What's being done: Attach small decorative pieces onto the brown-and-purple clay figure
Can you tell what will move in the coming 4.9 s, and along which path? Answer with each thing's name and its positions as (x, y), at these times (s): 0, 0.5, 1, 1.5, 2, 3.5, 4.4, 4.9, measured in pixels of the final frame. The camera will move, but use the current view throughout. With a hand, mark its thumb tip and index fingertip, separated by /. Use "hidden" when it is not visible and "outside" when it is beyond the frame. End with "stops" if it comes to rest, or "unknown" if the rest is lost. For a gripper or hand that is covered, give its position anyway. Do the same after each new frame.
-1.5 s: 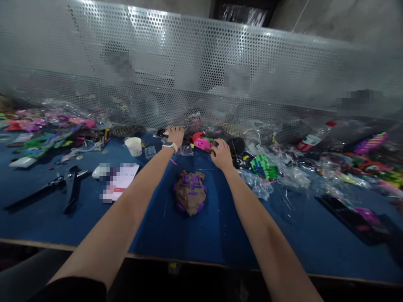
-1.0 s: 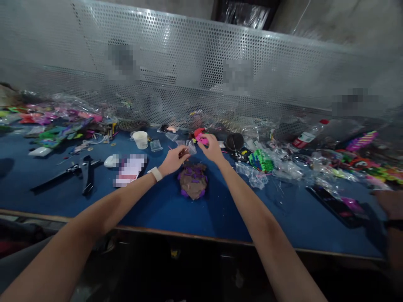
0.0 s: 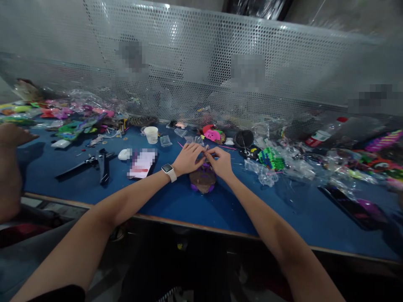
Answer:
small clear plastic bag of decorative pieces: (205, 151) (197, 149) (195, 154) (197, 150) (200, 151) (197, 155) (196, 158) (196, 158)
left hand: (203, 158)/(204, 154) (159, 157)/(157, 144) (154, 160)/(154, 144) (175, 149)/(174, 139) (157, 153)/(149, 145) (194, 160)/(197, 149) (193, 157)/(190, 162) (186, 154)/(181, 151)
right hand: (203, 152)/(204, 156) (200, 155)/(201, 160) (199, 156)/(199, 160) (200, 155)/(201, 159) (201, 155)/(203, 159) (198, 156)/(197, 160) (194, 160)/(194, 163) (198, 161)/(201, 165)

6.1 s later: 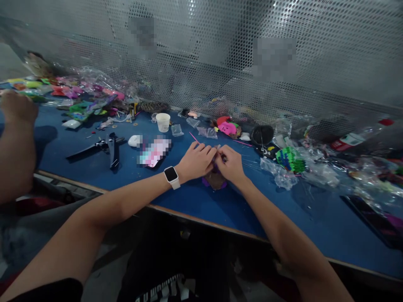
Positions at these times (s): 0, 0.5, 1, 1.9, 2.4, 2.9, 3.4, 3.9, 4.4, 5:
small clear plastic bag of decorative pieces: (217, 151) (213, 147) (211, 150) (210, 150) (207, 144) (206, 136) (206, 133) (210, 144) (210, 151) (211, 151)
left hand: (210, 161)/(213, 153) (211, 156)/(210, 160) (210, 156)/(208, 161) (204, 153)/(202, 158) (204, 148)/(202, 155) (205, 147)/(203, 146) (202, 139)/(203, 139) (206, 151)/(211, 140) (207, 154)/(209, 150) (206, 154)/(206, 156)
right hand: (215, 153)/(219, 159) (213, 158)/(209, 161) (213, 157)/(215, 164) (215, 155)/(219, 161) (208, 155)/(204, 142) (206, 161)/(206, 136) (203, 162)/(204, 138) (209, 155)/(208, 153) (214, 154)/(209, 143) (215, 155)/(218, 148)

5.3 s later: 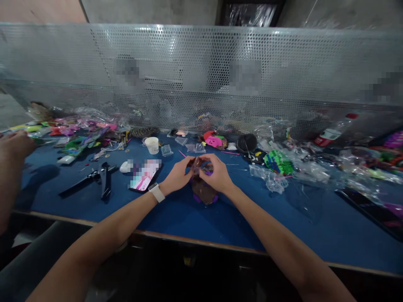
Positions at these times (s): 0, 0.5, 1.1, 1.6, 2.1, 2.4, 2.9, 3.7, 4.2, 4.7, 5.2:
left hand: (195, 168)/(199, 162) (196, 166)/(198, 160) (193, 162)/(194, 159) (193, 163)/(195, 163) (193, 163)/(194, 162) (194, 164)/(195, 164) (195, 159)/(195, 167) (194, 165)/(198, 159) (190, 168)/(194, 166) (195, 167)/(194, 157) (197, 161)/(199, 167)
right hand: (200, 170)/(199, 160) (203, 167)/(199, 159) (198, 168)/(201, 160) (198, 169)/(197, 161) (197, 169)/(196, 168) (196, 170)/(195, 171) (199, 168)/(195, 167) (199, 166)/(201, 163) (194, 172)/(195, 172) (198, 167)/(197, 169) (200, 168)/(196, 164)

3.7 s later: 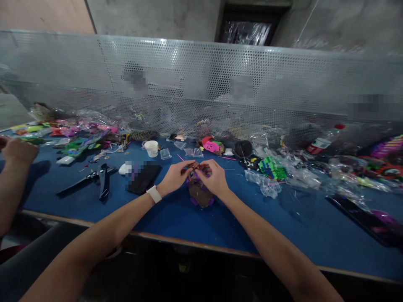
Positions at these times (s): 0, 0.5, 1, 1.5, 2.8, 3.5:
small clear plastic bag of decorative pieces: (196, 168) (191, 171) (193, 165) (193, 168) (199, 174) (200, 176)
left hand: (192, 168)/(195, 162) (188, 171)/(192, 169) (193, 170)/(191, 161) (194, 164)/(196, 170) (199, 170)/(199, 176) (202, 174)/(201, 187)
right hand: (197, 169)/(199, 167) (191, 175)/(192, 175) (196, 171)/(194, 172) (197, 171)/(194, 168) (199, 170)/(202, 172) (192, 178)/(197, 171)

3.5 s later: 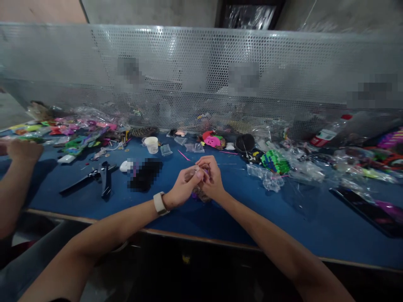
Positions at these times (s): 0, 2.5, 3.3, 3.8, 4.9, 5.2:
small clear plastic bag of decorative pieces: (201, 172) (208, 144) (207, 146) (195, 147) (192, 148) (215, 140)
left hand: (203, 170)/(203, 183) (219, 144)/(210, 136) (210, 135)/(206, 137) (192, 125)/(192, 138) (172, 123)/(174, 135) (188, 137)/(183, 141)
right hand: (193, 174)/(198, 166) (201, 138)/(200, 143) unknown

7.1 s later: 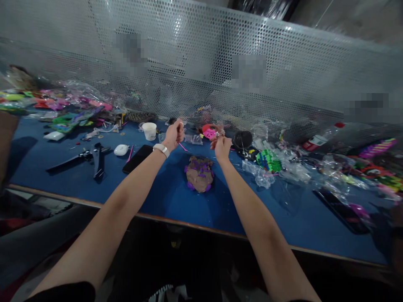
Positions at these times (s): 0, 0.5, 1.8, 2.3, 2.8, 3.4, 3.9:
small clear plastic bag of decorative pieces: (218, 133) (216, 135) (209, 139) (205, 138) stops
left hand: (181, 116)/(178, 130) (192, 132)/(190, 129) (191, 137)/(192, 134) (201, 136)/(198, 135) (199, 140)/(200, 138) (199, 145)/(201, 140) (196, 140)/(201, 130)
right hand: (219, 130)/(211, 141) (218, 130)/(209, 142) (207, 132)/(203, 145) unknown

